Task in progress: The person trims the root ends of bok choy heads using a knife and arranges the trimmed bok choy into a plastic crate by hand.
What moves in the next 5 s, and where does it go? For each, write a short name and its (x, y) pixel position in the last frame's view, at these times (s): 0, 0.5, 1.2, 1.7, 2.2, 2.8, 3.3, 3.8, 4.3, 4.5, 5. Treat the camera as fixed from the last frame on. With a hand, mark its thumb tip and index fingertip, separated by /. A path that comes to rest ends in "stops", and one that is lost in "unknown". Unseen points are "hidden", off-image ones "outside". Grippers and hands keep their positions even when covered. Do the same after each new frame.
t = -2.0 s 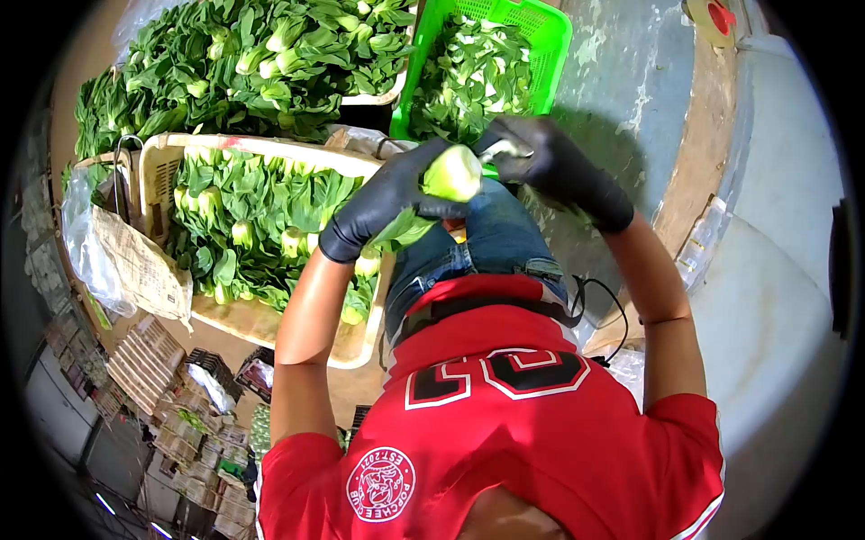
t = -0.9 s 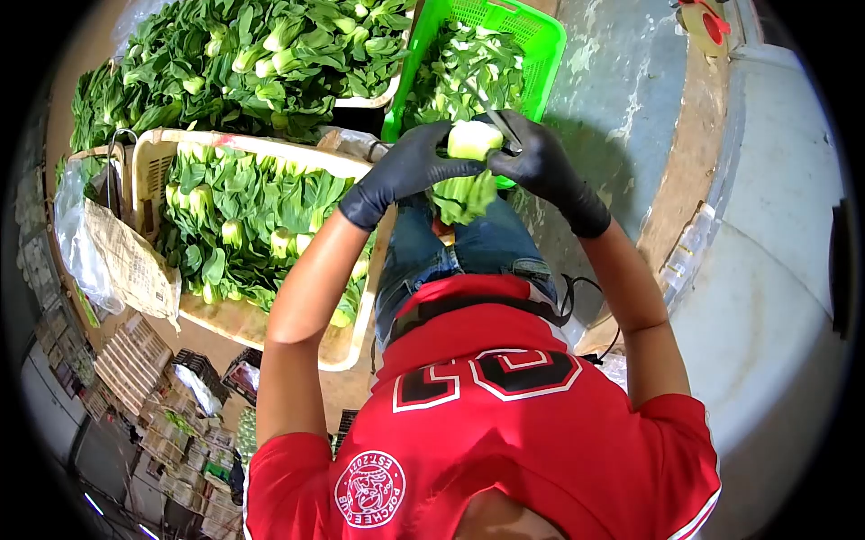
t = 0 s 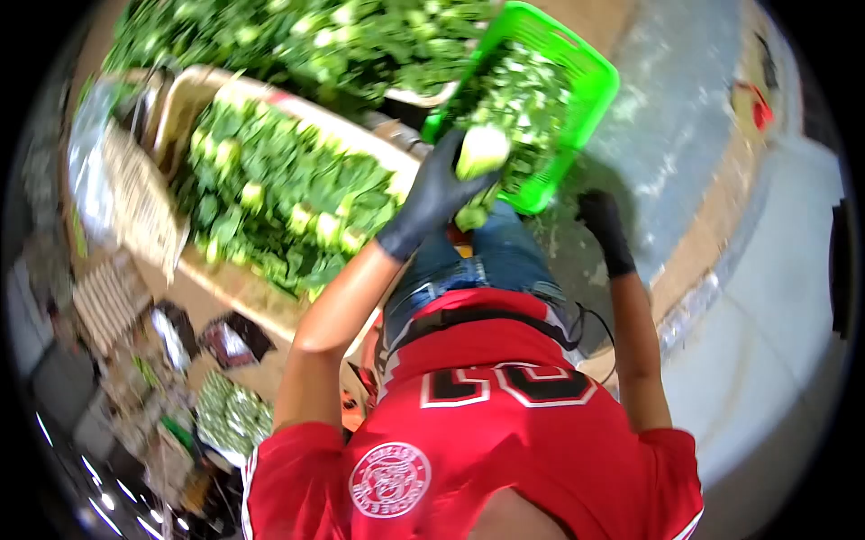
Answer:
knife with wooden handle: (581, 202) (554, 166) (517, 172) (513, 186) (467, 215) (572, 187) (629, 172) (603, 140) (546, 111) (535, 133) (515, 156)
bok choy head: hidden (298, 247) (298, 247) (327, 252) (294, 270) (602, 215) (612, 234) (447, 93) hidden hidden hidden
bok choy head: (300, 221) (300, 221) (300, 221) (300, 221) (300, 221) (300, 221) (300, 221) (300, 221) (251, 197) (264, 186) (254, 226)
left hand: (501, 174)/(481, 133) (333, 235)/(318, 226) (325, 249)/(307, 237) (343, 236)/(317, 220) (335, 269)/(291, 242) (542, 230)/(538, 168) (556, 141)/(544, 126) (401, 74)/(436, 76) (245, 210)/(234, 204) (252, 196)/(244, 192) (249, 243)/(214, 222)
right hand: (576, 196)/(579, 206) (542, 174)/(545, 190) (514, 185)/(518, 191) (506, 201)/(510, 202) (465, 225)/(478, 224) (566, 199)/(575, 204) (606, 201)/(594, 177) (597, 147)/(595, 136) (540, 136)/(552, 106) (526, 152)/(527, 135) (507, 167)/(511, 174)

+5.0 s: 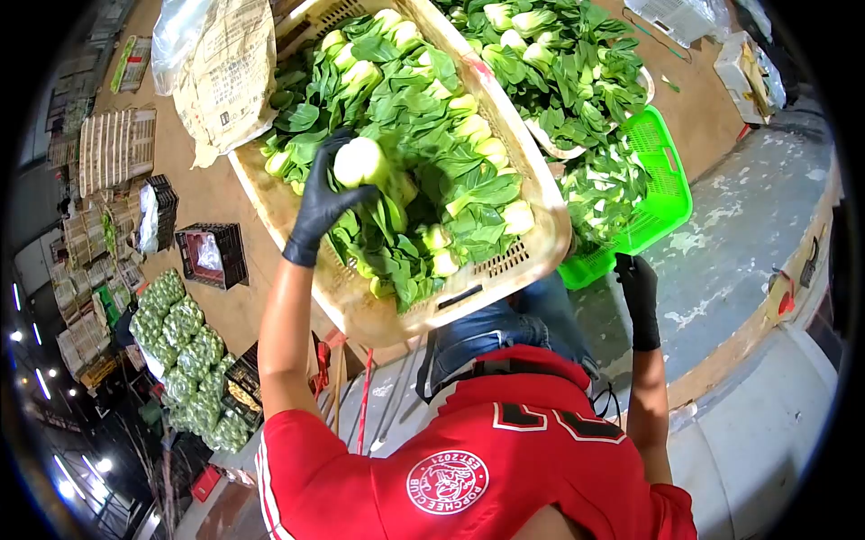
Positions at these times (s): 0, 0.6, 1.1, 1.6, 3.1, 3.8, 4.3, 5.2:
knife with wooden handle: (631, 254) (642, 290) (689, 266) (692, 240) (512, 217) (667, 305) (713, 306) (711, 305)
bok choy head: (366, 170) (593, 258) (628, 260) (579, 246) hidden hidden hidden hidden
bok choy head: hidden hidden hidden hidden (376, 204) (671, 290) (697, 308) (674, 341)
left hand: (377, 190)/(348, 140) (635, 295)/(642, 250) (653, 299)/(670, 243) (652, 247)/(644, 240) (364, 232)/(354, 181) (670, 316)/(673, 282) (694, 321)/(714, 278) (652, 283)/(655, 242)
right hand: (622, 260)/(619, 265) (648, 302)/(659, 305) (668, 281)/(685, 257) (670, 268)/(670, 259) (512, 241)/(510, 199) (676, 312)/(686, 315) (689, 315)/(706, 290) (702, 323)/(684, 310)

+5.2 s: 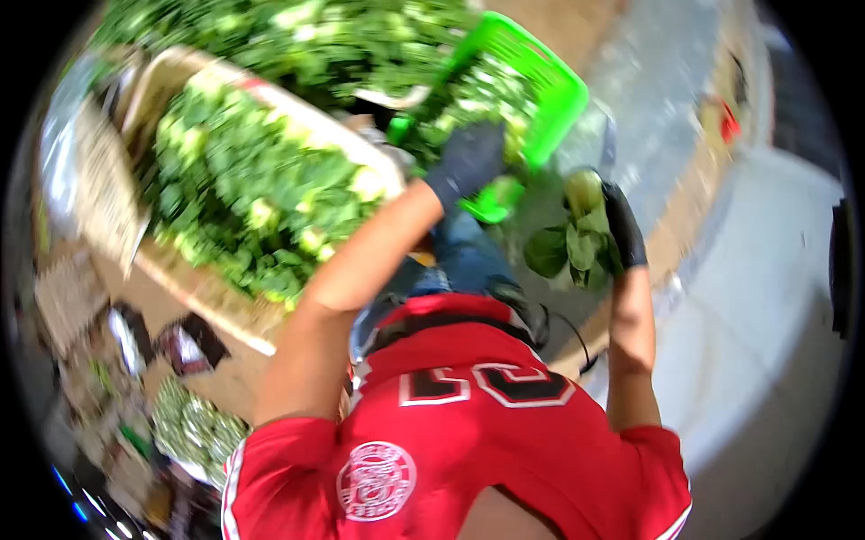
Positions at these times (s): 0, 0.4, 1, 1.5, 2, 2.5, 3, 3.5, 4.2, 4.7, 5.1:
knife with wooden handle: (607, 159) (418, 28) (351, 165) (281, 173) (536, 167) (578, 174) (577, 167) (545, 148) (498, 157) (313, 238) (446, 180)
bok choy head: (581, 220) (313, 69) hidden hidden hidden hidden hidden hidden hidden hidden hidden
bok choy head: hidden (181, 264) (189, 263) (243, 222) (477, 165) (549, 185) (539, 197) (498, 210) hidden hidden hidden
bok choy head: (262, 216) (262, 216) (262, 216) (262, 216) (262, 216) (262, 216) (262, 216) (262, 216) (266, 209) (289, 218) (422, 184)
left hand: (516, 172)/(498, 129) (195, 282)/(188, 273) (187, 266)/(193, 256) (241, 284)/(216, 261) (487, 204)/(467, 134) (552, 208)/(548, 153) (545, 169)/(546, 143) (518, 205)/(514, 168) (277, 218)/(255, 209) (311, 246)/(266, 194) (436, 201)/(412, 154)
right hand: (603, 184)/(578, 181) (397, 45)/(401, 44) (335, 187)/(337, 177) (258, 235)/(266, 182) (519, 197)/(525, 166) (569, 186)/(574, 186) (555, 198)/(562, 166) (543, 184)/(534, 172) (485, 159)/(493, 165) (339, 227)/(348, 219) (449, 183)/(469, 185)

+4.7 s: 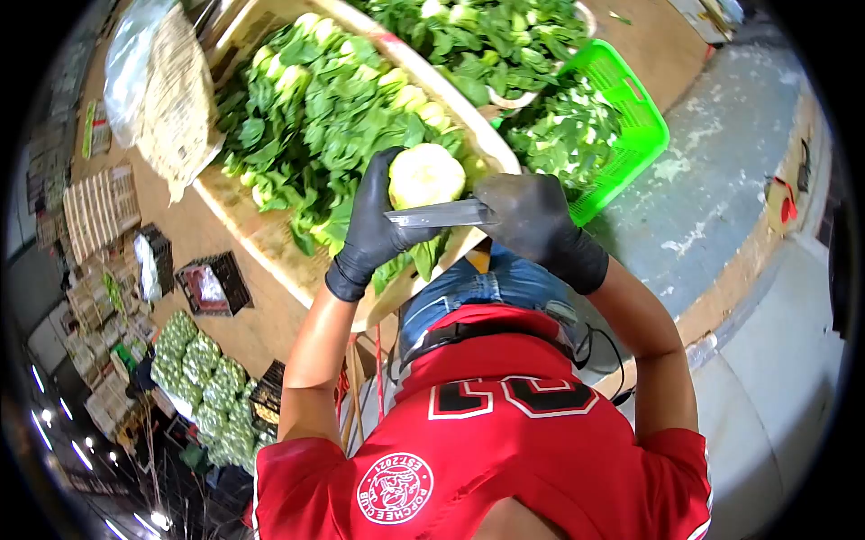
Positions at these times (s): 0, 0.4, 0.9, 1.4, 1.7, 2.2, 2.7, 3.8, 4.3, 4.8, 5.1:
knife with wooden handle: (449, 215) (572, 196) (683, 219) (696, 205) (645, 170) (664, 160) (610, 177) (531, 167) (603, 218) (679, 206) (690, 225)
bok choy head: (426, 186) (563, 194) (638, 212) (645, 220) (587, 195) (542, 173) hidden hidden hidden hidden hidden
bok choy head: hidden hidden hidden hidden hidden (342, 272) (330, 252) (463, 189) (570, 197) (623, 214) (647, 229)
left hand: (444, 222)/(405, 154) (570, 214)/(561, 163) (647, 229)/(641, 180) (660, 214)/(652, 164) (599, 193)/(603, 164) (562, 152)/(561, 121) (313, 238)/(313, 234) (469, 235)/(437, 144) (593, 231)/(584, 161) (646, 246)/(648, 183) (662, 234)/(666, 189)
right hand: (480, 211)/(493, 206) (575, 199)/(589, 206) (653, 225)/(656, 209) (675, 209)/(673, 205) (628, 189)/(636, 169) (643, 170)/(637, 175) (597, 188)/(593, 185) (480, 234)/(482, 158) (619, 230)/(632, 231) (655, 229)/(658, 217) (665, 247)/(681, 206)

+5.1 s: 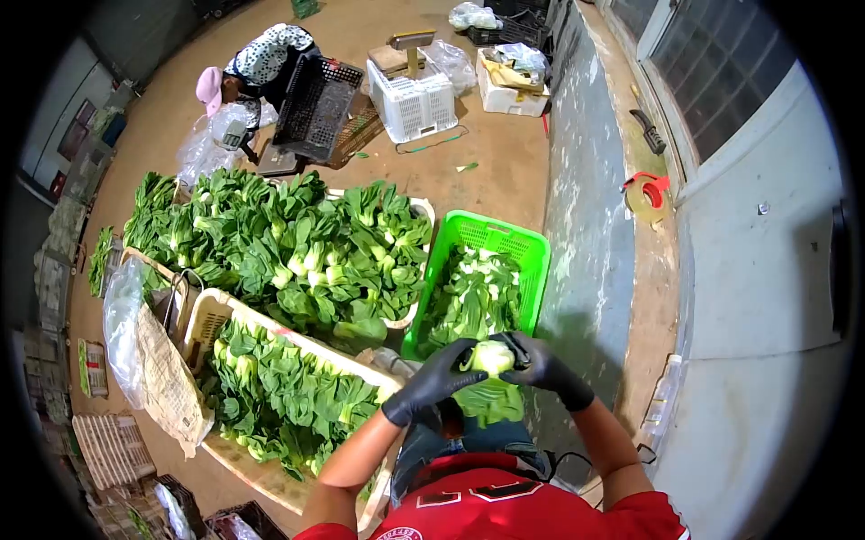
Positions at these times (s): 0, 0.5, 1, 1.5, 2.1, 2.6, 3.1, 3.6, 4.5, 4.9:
knife with wooden handle: (515, 346) (486, 329) (410, 352) (396, 396) (379, 401) (449, 403) (523, 351) (510, 345) (479, 347) (370, 413)
bok choy head: (491, 371) (473, 366) hidden hidden hidden hidden hidden hidden hidden hidden
bok choy head: hidden hidden hidden (301, 460) (344, 420) (433, 398) (493, 379) (462, 404) hidden hidden
left hand: (484, 375)/(475, 341) (465, 366)/(454, 337) (281, 439)/(271, 435) (301, 456)/(282, 452) (363, 440)/(335, 400) (444, 416)/(429, 383) (504, 391)/(483, 352) (471, 403)/(465, 369) (257, 448)/(254, 444) (279, 466)/(252, 450)
right hand: (500, 378)/(500, 338) (479, 361)/(478, 333) (412, 370)/(411, 368) (392, 401)/(391, 400) (368, 436)/(361, 408) (469, 395)/(479, 393) (506, 387)/(505, 355) (497, 373)/(498, 365) (476, 357)/(476, 344) (370, 426)/(360, 404)

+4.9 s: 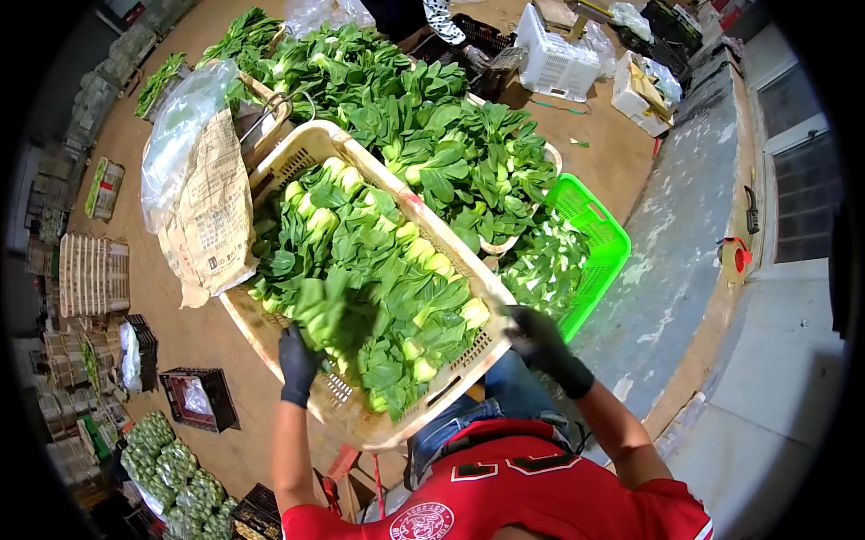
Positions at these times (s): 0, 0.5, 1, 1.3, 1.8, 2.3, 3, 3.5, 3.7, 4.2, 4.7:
knife with wooden handle: (514, 324) (613, 293) (605, 335) (611, 322) (639, 307) (647, 308) (639, 356) (654, 324) (658, 309) (605, 285) (547, 261)
bok choy head: (328, 313) (565, 304) (601, 324) (616, 326) (617, 329) (631, 349) (618, 393) (637, 343) (642, 342) hidden hidden
left hand: (324, 352)/(300, 323) (578, 314)/(561, 265) (608, 343)/(602, 308) (621, 342)/(621, 302) (634, 321)/(626, 302) (636, 324)/(633, 315) (628, 371)/(628, 366) (634, 323)/(629, 310) (612, 289)/(609, 264) (657, 189)/(652, 187) (353, 378)/(349, 369)
right hand: (505, 339)/(508, 311) (579, 322)/(583, 293) (615, 345)/(621, 346) (608, 334)/(609, 341) (625, 331)/(631, 306) (645, 337)/(636, 322) (636, 384)/(624, 367) (640, 346)/(640, 316) (653, 337)/(645, 307) (633, 283)/(620, 280) (536, 266)/(528, 265)

